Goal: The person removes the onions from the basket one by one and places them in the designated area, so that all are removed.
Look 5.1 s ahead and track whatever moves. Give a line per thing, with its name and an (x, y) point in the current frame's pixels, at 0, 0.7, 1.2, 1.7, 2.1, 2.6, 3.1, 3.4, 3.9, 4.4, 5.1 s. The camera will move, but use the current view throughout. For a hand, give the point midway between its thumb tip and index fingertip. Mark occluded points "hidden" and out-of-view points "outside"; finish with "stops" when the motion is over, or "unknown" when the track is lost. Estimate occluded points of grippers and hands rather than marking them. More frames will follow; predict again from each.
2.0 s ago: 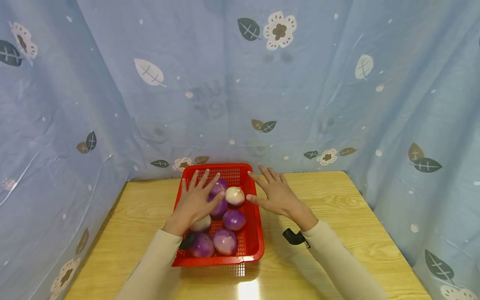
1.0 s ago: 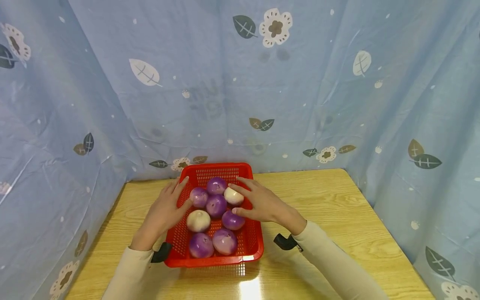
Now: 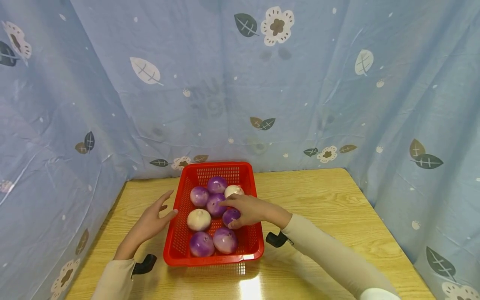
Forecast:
purple and white onion: (232, 218) (234, 219) (234, 219) (231, 216) (229, 212) (240, 200) (260, 183) (270, 178) (275, 176) (272, 181) (269, 185)
left hand: (175, 201) (178, 213) stops
right hand: (224, 216) (222, 221) (224, 222) (222, 218) (222, 213) (235, 200) (256, 181) (267, 176) (273, 174) (270, 179) (266, 183)

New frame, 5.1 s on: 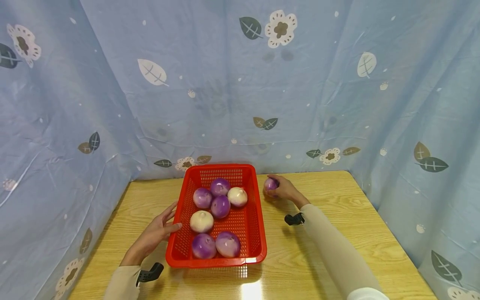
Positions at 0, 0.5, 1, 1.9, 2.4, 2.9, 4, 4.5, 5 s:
right hand: (269, 185) (272, 180) (270, 172) (247, 187) (233, 202) (220, 217) (218, 242) (219, 248) (218, 242)

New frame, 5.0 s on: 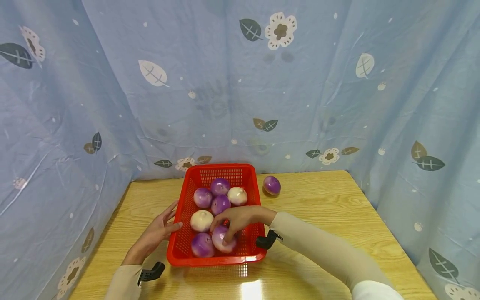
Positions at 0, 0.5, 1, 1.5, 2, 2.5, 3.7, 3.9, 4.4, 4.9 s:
pale purple and white onion: (223, 238) (224, 227) (235, 212) (247, 203) (265, 195) (278, 190) (294, 186) (293, 186) stops
right hand: (219, 240) (221, 226) (234, 211) (248, 202) (268, 193) (282, 186) (296, 181) (293, 181) stops

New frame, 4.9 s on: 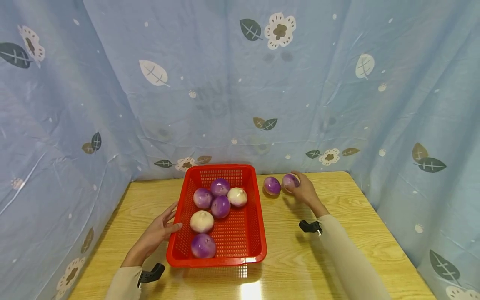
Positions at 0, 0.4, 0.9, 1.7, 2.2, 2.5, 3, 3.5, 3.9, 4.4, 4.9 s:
right hand: (291, 179) (291, 173) (287, 169) (264, 176) (244, 188) (235, 192) (222, 196) (209, 206) (203, 212) (196, 219) (194, 224)

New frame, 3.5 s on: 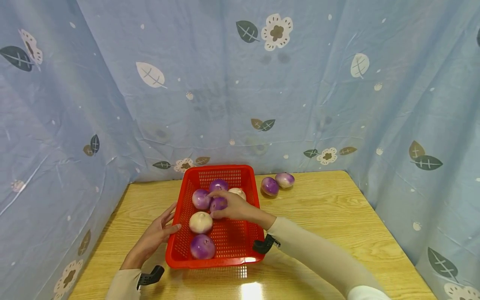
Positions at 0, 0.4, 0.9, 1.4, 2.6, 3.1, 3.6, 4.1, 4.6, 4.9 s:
mostly white onion: (200, 223) (200, 223) (200, 223) (199, 221) (199, 210) (208, 201) (219, 198) (235, 193) (250, 190) (258, 190)
right hand: (209, 208) (202, 214) (196, 221) (194, 226) (194, 212) (204, 202) (216, 200) (233, 196) (248, 191) (256, 190)

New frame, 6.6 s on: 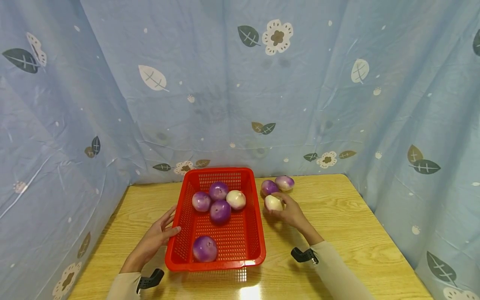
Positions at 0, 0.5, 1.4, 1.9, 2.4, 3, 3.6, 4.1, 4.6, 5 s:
right hand: (272, 205) (272, 207) (276, 196) (269, 191) (253, 195) (236, 209) (218, 222) (207, 231) (201, 243) (197, 250)

